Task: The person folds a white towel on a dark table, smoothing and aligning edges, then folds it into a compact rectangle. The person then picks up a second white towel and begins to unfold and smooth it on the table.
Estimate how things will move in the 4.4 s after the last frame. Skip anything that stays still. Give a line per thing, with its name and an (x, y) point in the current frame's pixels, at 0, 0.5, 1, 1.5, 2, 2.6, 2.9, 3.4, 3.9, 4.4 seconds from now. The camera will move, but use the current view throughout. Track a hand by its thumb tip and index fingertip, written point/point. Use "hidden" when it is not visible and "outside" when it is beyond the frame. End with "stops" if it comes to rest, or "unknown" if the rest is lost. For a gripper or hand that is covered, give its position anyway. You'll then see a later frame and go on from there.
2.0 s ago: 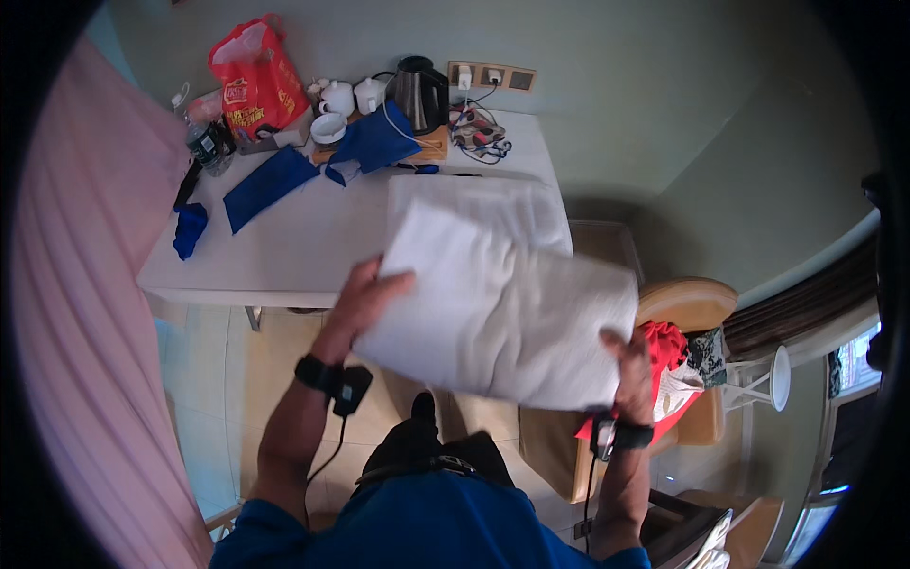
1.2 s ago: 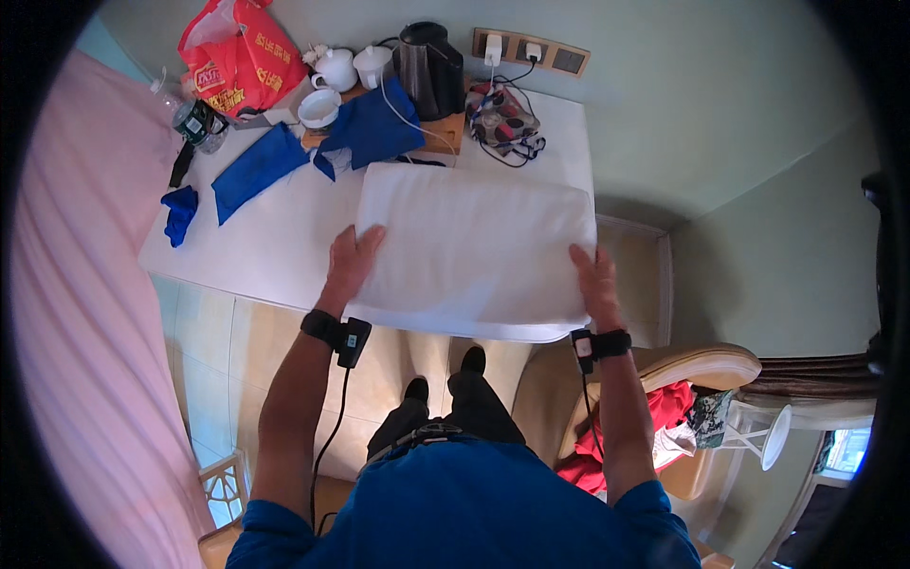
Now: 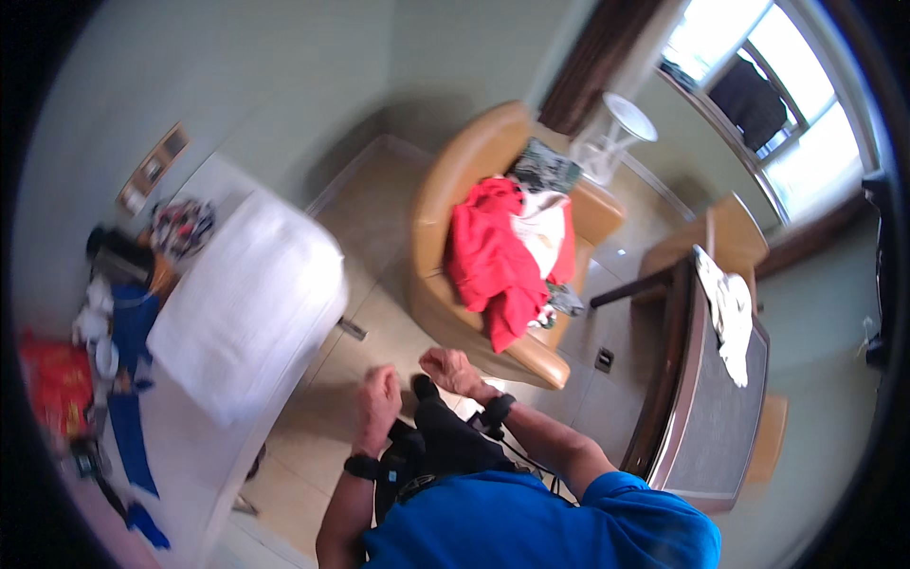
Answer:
large white towel: (729, 319) (729, 319) (729, 319) (742, 329) (744, 339) (759, 366) (741, 367) (827, 362) (745, 396) (746, 394)
left hand: (391, 377)/(389, 371) (507, 379)/(508, 376) (637, 359)/(638, 359) (686, 341)/(686, 341) (699, 368)/(693, 368) (716, 351)/(713, 351) (695, 366)/(689, 367) (826, 345)/(821, 345) (690, 378)/(687, 370) (700, 361)/(704, 355)
right hand: (424, 362)/(424, 358) (604, 360)/(601, 362) (689, 376)/(687, 376) (703, 355)/(702, 362) (686, 395)/(679, 400) (704, 456)/(697, 459) (687, 455)/(680, 460) (817, 453)/(811, 455) (659, 470)/(656, 471) (675, 471)/(668, 469)

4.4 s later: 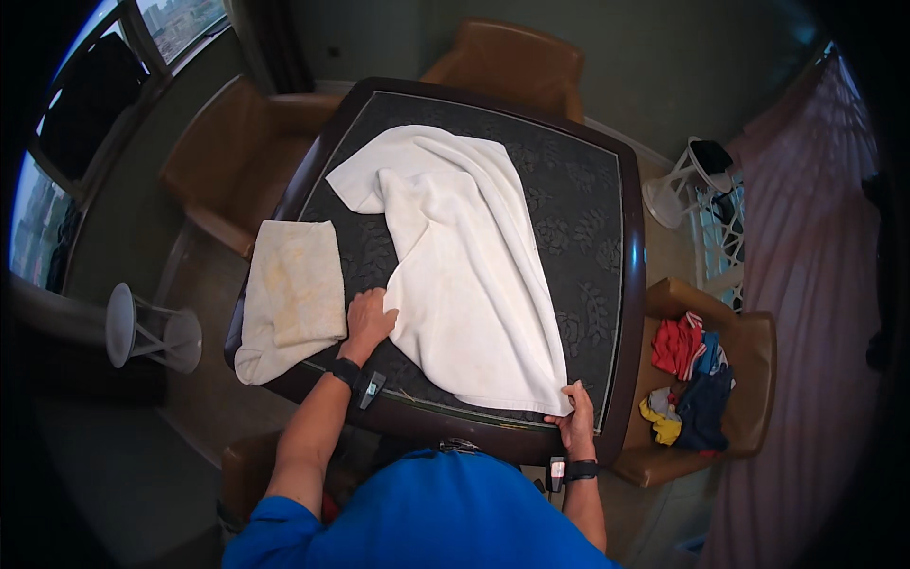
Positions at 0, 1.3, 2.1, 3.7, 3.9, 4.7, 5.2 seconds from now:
large white towel: (462, 263) (487, 244) (478, 290) (505, 310) (500, 315) (515, 304) (509, 286)
left hand: (392, 311)/(381, 299) (403, 288)/(405, 286) (356, 345)/(345, 337) (576, 394)/(573, 396) (572, 400)/(569, 402) (580, 340)/(579, 339) (579, 360)/(576, 358)
right hand: (572, 384)/(565, 389) (587, 348)/(583, 355) (570, 389)/(566, 397) (581, 373)/(579, 372) (555, 342)/(562, 344) (575, 318)/(582, 317) (545, 277)/(550, 279)

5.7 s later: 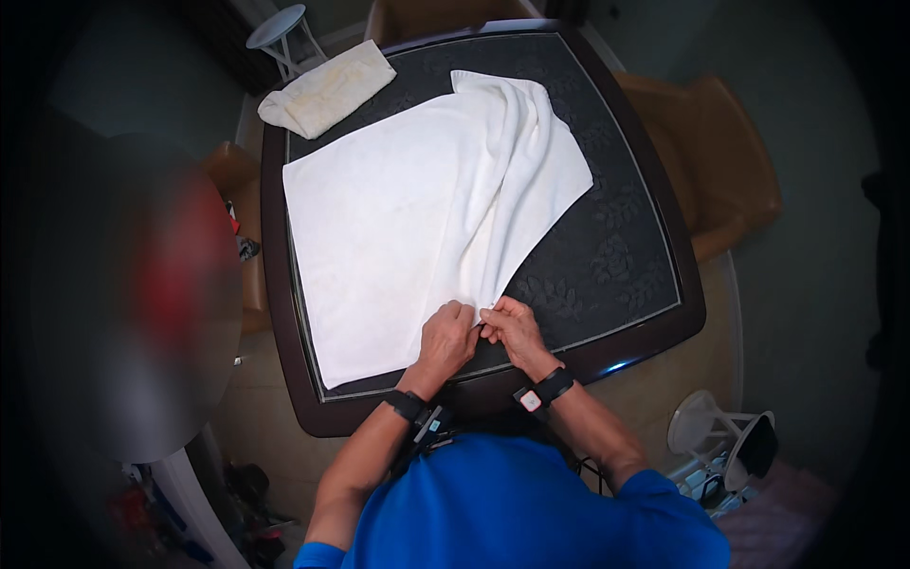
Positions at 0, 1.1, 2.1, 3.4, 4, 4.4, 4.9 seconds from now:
large white towel: (424, 220) (432, 227) (435, 216) (447, 224) (441, 233) (443, 227) (449, 231)
left hand: (475, 326)/(470, 315) (488, 320)/(485, 320) (491, 330)/(489, 330) (498, 327)/(499, 323) (487, 334)/(487, 328) (484, 335)/(483, 325) (487, 331)/(483, 316)
right hand: (482, 309)/(485, 314) (502, 308)/(496, 314) (519, 238)/(519, 246) (626, 249)/(626, 246) (627, 228)/(619, 223) (637, 248)/(634, 243) (639, 222)/(633, 221)

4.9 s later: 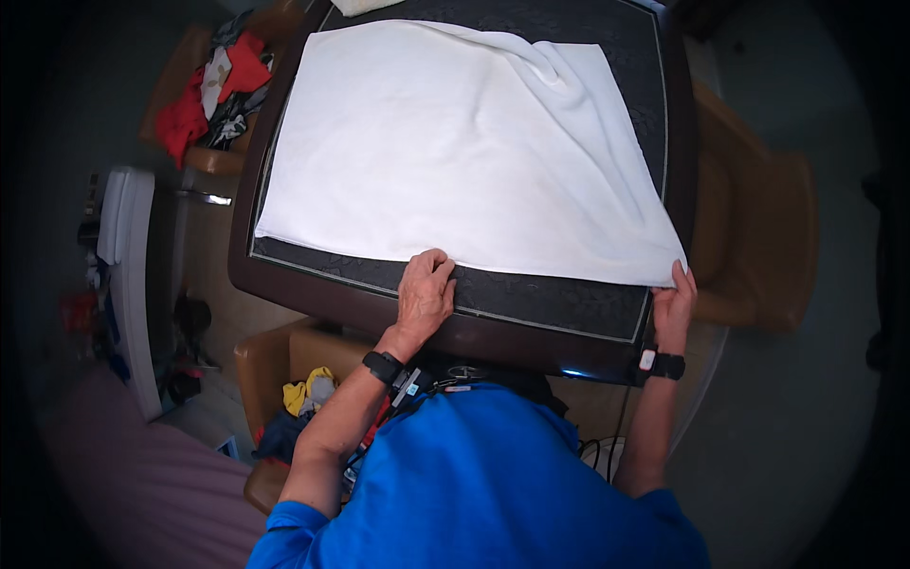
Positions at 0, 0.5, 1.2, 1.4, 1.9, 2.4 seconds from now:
large white towel: (462, 154) (479, 163) (478, 160) (480, 158) (508, 155) (510, 154)
left hand: (450, 282)/(453, 263) (535, 275)/(547, 255) (591, 222)/(597, 200) (603, 203)/(602, 181) (628, 193)/(628, 161) (622, 240)/(629, 205)
right hand: (675, 259)/(670, 255) (664, 295)/(660, 302) (655, 201)/(665, 197) (628, 142)/(644, 136) (682, 128)/(685, 137) (668, 167)/(681, 157)

